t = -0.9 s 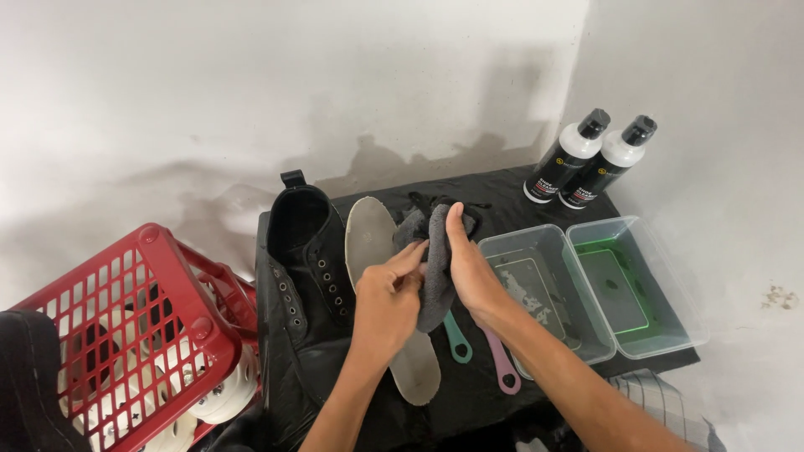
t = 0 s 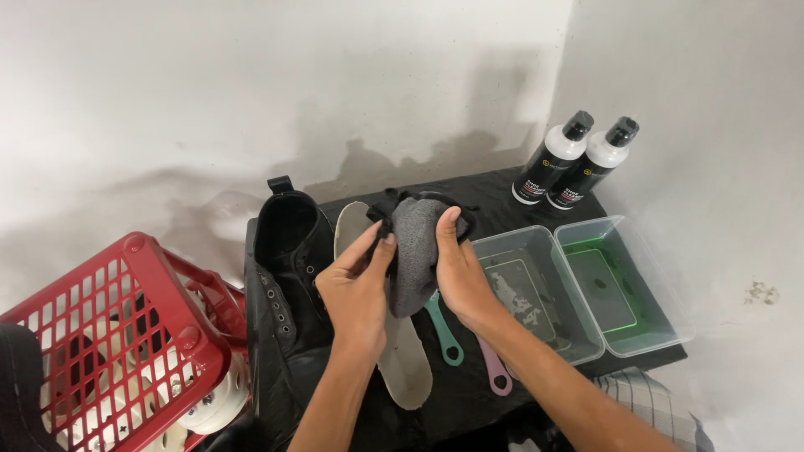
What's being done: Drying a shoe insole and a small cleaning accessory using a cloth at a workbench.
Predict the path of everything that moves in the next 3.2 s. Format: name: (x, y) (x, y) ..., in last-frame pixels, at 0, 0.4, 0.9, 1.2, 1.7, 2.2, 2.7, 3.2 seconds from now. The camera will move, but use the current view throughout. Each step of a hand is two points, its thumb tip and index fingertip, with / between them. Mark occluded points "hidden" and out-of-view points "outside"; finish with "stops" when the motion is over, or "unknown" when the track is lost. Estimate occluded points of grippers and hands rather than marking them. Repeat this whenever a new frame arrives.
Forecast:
grey and yellow cloth: (415, 255) (409, 261) (398, 262) (399, 256) (435, 248) (417, 265) (421, 288) (435, 307)
black shoelace: (382, 227) (379, 239) (364, 248) (321, 256) (369, 285) (372, 252) (382, 256) (391, 300)
left hand: (397, 238)/(383, 219) (387, 250)/(364, 224) (398, 269)/(400, 243) (351, 257)/(348, 246) (335, 232)/(359, 261) (372, 233)/(413, 217) (385, 245)/(422, 236) (373, 242)/(404, 235)
right hand: (448, 197)/(442, 218) (409, 250)/(398, 260) (414, 238)/(411, 225) (443, 226)/(432, 211) (469, 225)/(431, 259) (391, 270)/(389, 272) (384, 284)/(394, 299) (399, 308)/(425, 312)

